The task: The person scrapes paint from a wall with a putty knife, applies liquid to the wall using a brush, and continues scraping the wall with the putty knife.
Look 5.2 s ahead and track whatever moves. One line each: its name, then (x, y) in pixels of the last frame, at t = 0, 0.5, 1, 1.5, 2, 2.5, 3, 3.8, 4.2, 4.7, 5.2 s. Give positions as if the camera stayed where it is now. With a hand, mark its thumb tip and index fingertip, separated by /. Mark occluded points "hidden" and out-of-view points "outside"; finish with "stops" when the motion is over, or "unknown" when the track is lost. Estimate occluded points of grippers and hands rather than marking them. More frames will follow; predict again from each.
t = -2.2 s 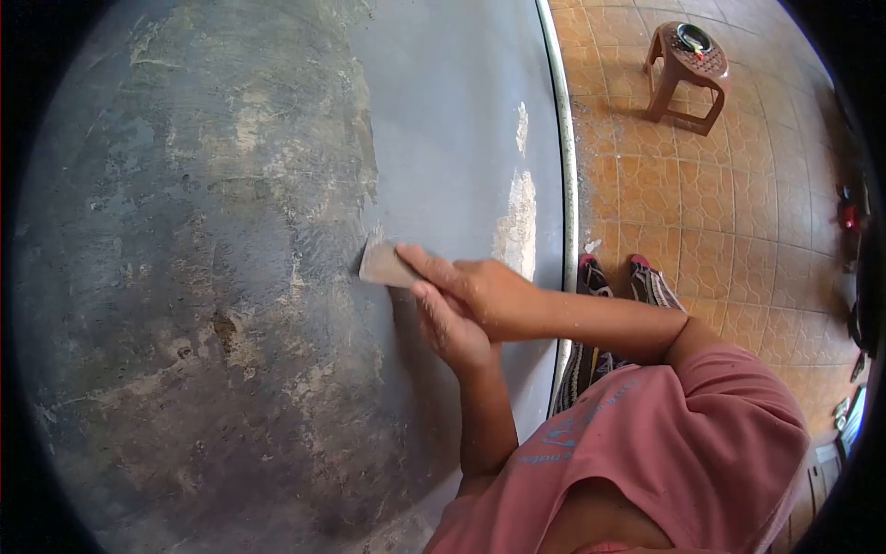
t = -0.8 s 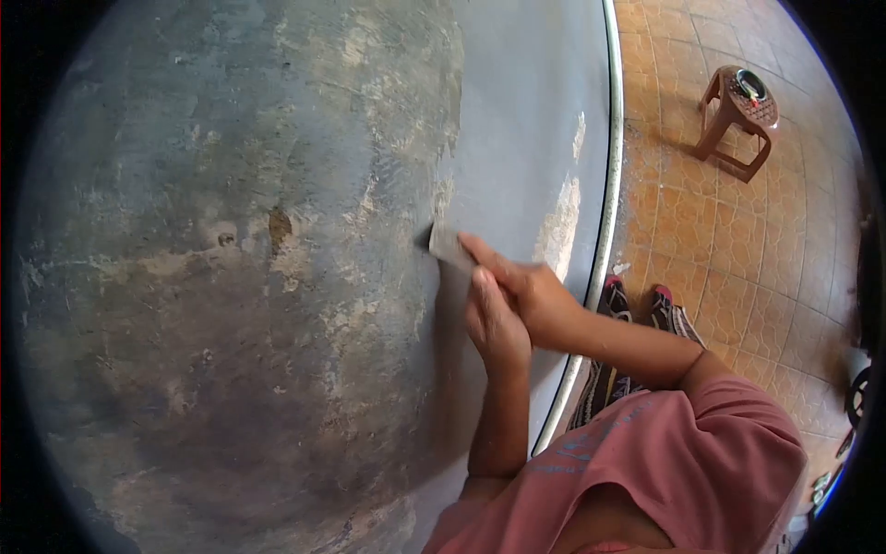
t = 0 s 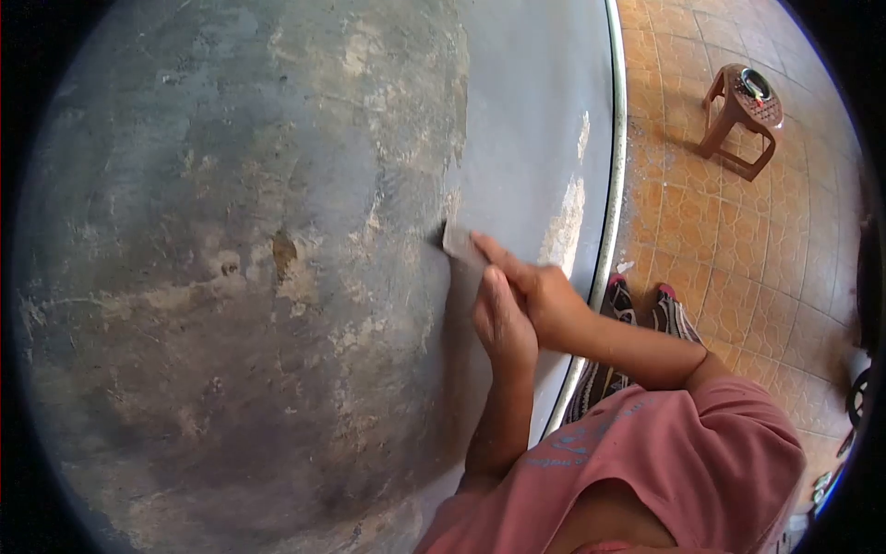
metal putty knife: (469, 251) (467, 288) (454, 261) (464, 286) (465, 235) (471, 266) (467, 255) (476, 256) (467, 243) (466, 227) (468, 270)
left hand: (492, 277)/(516, 272) (473, 305)/(515, 299) (463, 290)/(497, 273) (483, 292)/(508, 280) (480, 267)/(496, 246) (489, 285)/(520, 278) (483, 279)/(503, 255) (491, 279)/(515, 271) (482, 265)/(496, 246) (475, 252)/(512, 243) (484, 280)/(506, 264)
right hand: (492, 295)/(483, 235) (491, 322)/(478, 263) (476, 319)/(467, 257) (485, 326)/(472, 265) (488, 286)/(480, 230) (493, 306)/(483, 255) (493, 301)/(483, 244) (496, 298)/(487, 245) (491, 288)/(484, 233) (489, 280)/(482, 224) (489, 302)/(483, 244)

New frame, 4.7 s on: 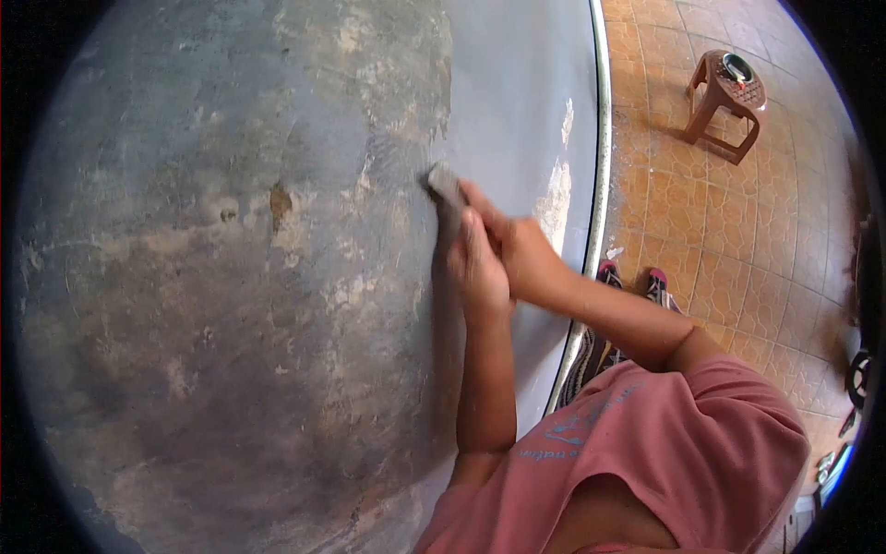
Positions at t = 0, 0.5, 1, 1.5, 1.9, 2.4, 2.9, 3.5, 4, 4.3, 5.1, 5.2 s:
metal putty knife: (453, 193) (456, 236) (475, 250) (475, 256) (463, 288) (458, 285) (457, 245) (468, 270) (511, 213) (491, 251) (473, 270) (498, 251)
left hand: (462, 214)/(498, 208) (472, 244)/(493, 232) (471, 276)/(486, 242) (461, 291)/(497, 254) (468, 286)/(504, 264) (463, 309)/(494, 279) (455, 287)/(488, 263) (462, 282)/(500, 262) (487, 280)/(522, 258) (468, 319)/(497, 297) (479, 352)/(491, 335) (480, 358)/(491, 342)
right hand: (477, 242)/(468, 189) (478, 264)/(469, 209) (504, 272)/(494, 237) (497, 296)/(494, 257) (486, 312)/(481, 285) (479, 320)/(490, 305) (474, 326)/(486, 309) (481, 305)/(492, 287) (532, 252)/(534, 236) (511, 276)/(519, 264) (500, 285)/(498, 267) (506, 287)/(510, 267)

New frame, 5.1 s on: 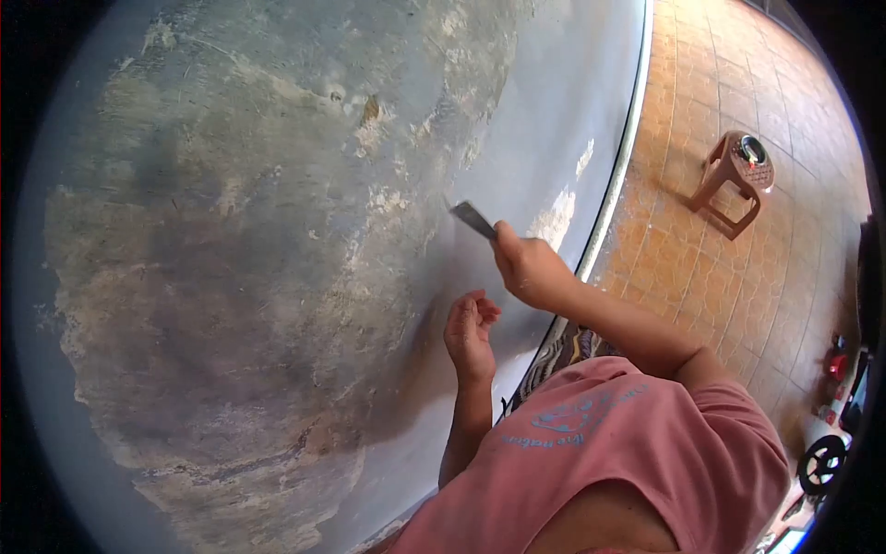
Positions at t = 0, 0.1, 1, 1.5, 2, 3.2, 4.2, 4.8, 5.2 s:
metal putty knife: (482, 227) (508, 212) (516, 201) (473, 237) (466, 242) (464, 245) (467, 220) (470, 212) (469, 223)
left hand: (466, 303)/(480, 293) (467, 307)/(479, 297) (467, 289)/(479, 276) (483, 240)/(500, 227) (473, 236)/(499, 234) (477, 237)/(497, 236) (478, 212)/(499, 213) (486, 197)/(505, 205) (478, 211)/(499, 205)
right hand: (500, 245)/(503, 230) (507, 242)/(514, 227) (504, 237)/(515, 225) (492, 268)/(494, 244) (482, 265)/(488, 248) (483, 271)/(489, 254) (480, 251)/(488, 232) (486, 240)/(491, 214) (492, 250)/(493, 221)

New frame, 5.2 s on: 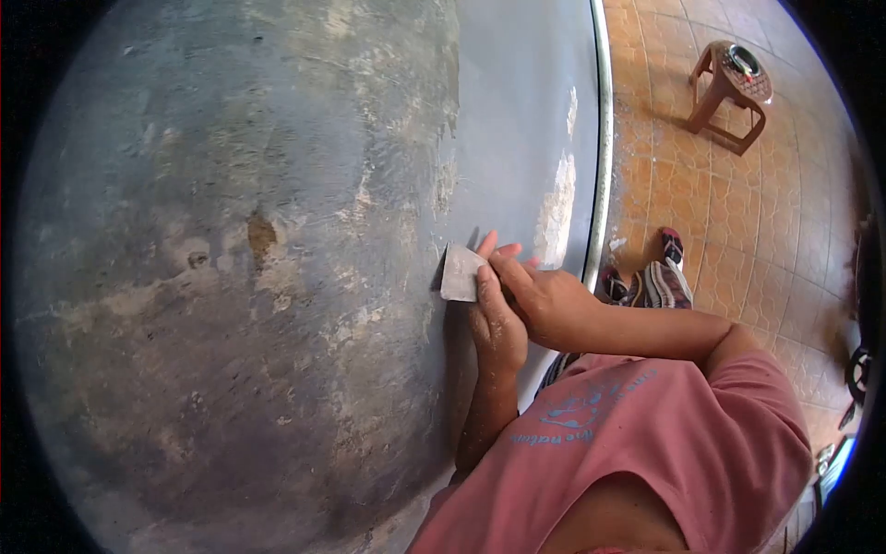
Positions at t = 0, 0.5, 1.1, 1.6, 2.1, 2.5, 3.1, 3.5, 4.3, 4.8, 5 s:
metal putty knife: (471, 277) (470, 301) (466, 309) (467, 299) (460, 280) (458, 271) (467, 291) (467, 301) (455, 262) (496, 274) (496, 253)
left hand: (477, 266)/(501, 238) (489, 288)/(507, 273) (483, 291)/(504, 286) (489, 286)/(506, 282) (478, 266)/(501, 264) (476, 250)/(504, 252) (487, 273)/(504, 271) (489, 294)/(507, 290) (476, 260)/(502, 236) (479, 282)/(513, 243) (474, 267)/(513, 231)
right hand: (508, 300)/(499, 262) (531, 338)/(496, 301) (523, 349)/(494, 306) (527, 347)/(505, 314) (518, 336)/(504, 309) (518, 326)/(508, 301) (529, 336)/(510, 310) (532, 345)/(505, 309) (509, 305)/(494, 278) (509, 287)/(516, 307) (505, 272)/(510, 286)

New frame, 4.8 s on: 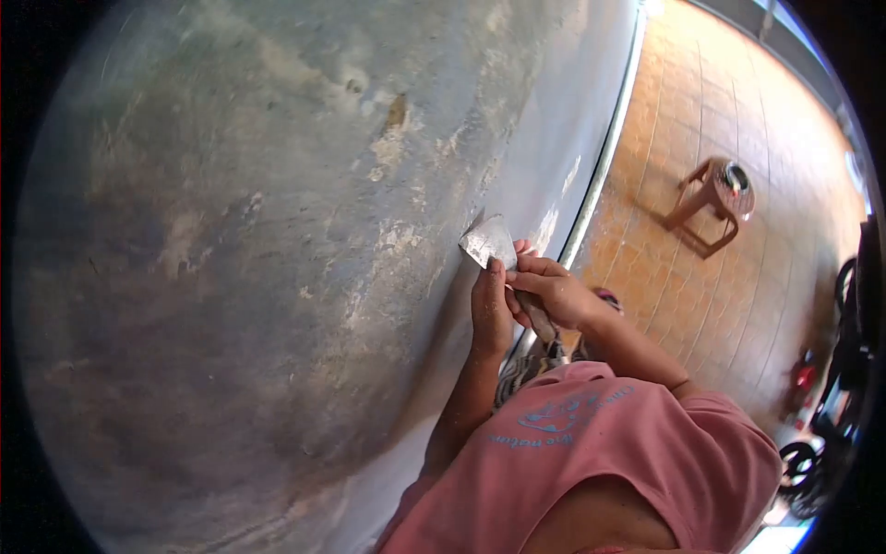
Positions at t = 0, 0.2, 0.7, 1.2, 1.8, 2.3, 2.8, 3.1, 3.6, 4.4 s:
metal putty knife: (501, 259) (505, 243) (503, 238) (495, 238) (501, 234) (503, 222) (504, 215) (517, 218) (506, 192) (497, 207)
left hand: (487, 259)/(517, 242) (486, 246)/(520, 233) (490, 244)/(516, 234) (487, 248)/(510, 249) (490, 237)/(515, 246) (489, 235)/(525, 213) (489, 230)/(528, 202) (488, 226)/(515, 209) (500, 213)/(514, 181) (496, 226)/(509, 201)
right hand: (511, 271)/(510, 290) (509, 258)/(508, 272) (514, 252)/(511, 257) (504, 250)/(497, 254) (513, 251)/(508, 248) (527, 240)/(518, 235) (527, 228)/(526, 226) (532, 251)/(529, 254) (553, 213)/(525, 204) (552, 226)/(517, 217)

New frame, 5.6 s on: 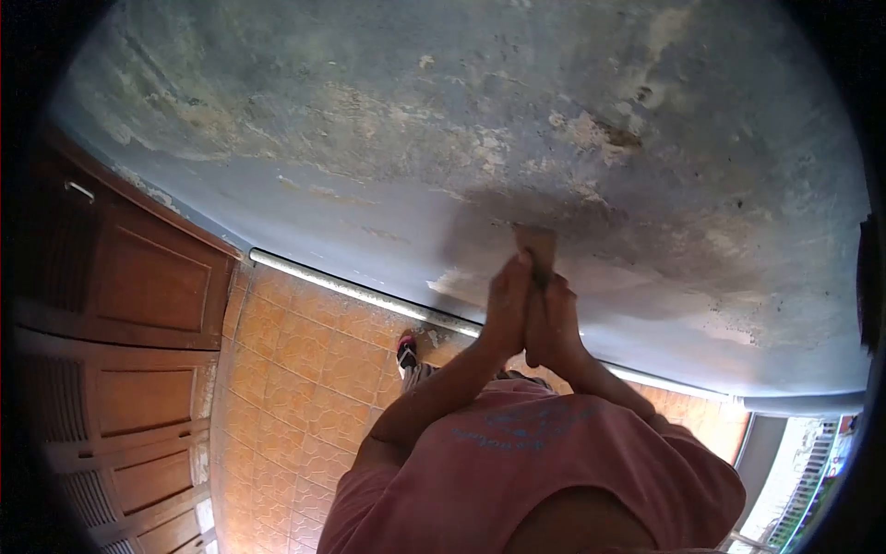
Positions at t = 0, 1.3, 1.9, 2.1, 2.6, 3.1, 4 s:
metal putty knife: (537, 256) (569, 266) (567, 265) (560, 262) (527, 246) (534, 249) (537, 258)
left hand: (518, 255)/(543, 264) (548, 262)/(567, 270) (549, 262)/(566, 268) (543, 270)/(564, 276) (503, 249)/(531, 255) (516, 252)/(529, 265) (520, 258)/(540, 265)
right hand: (521, 305)/(524, 274) (559, 307)/(551, 295) (550, 312)/(556, 284) (547, 310)/(548, 294) (528, 283)/(526, 266) (513, 297)/(513, 276) (524, 299)/(521, 277)

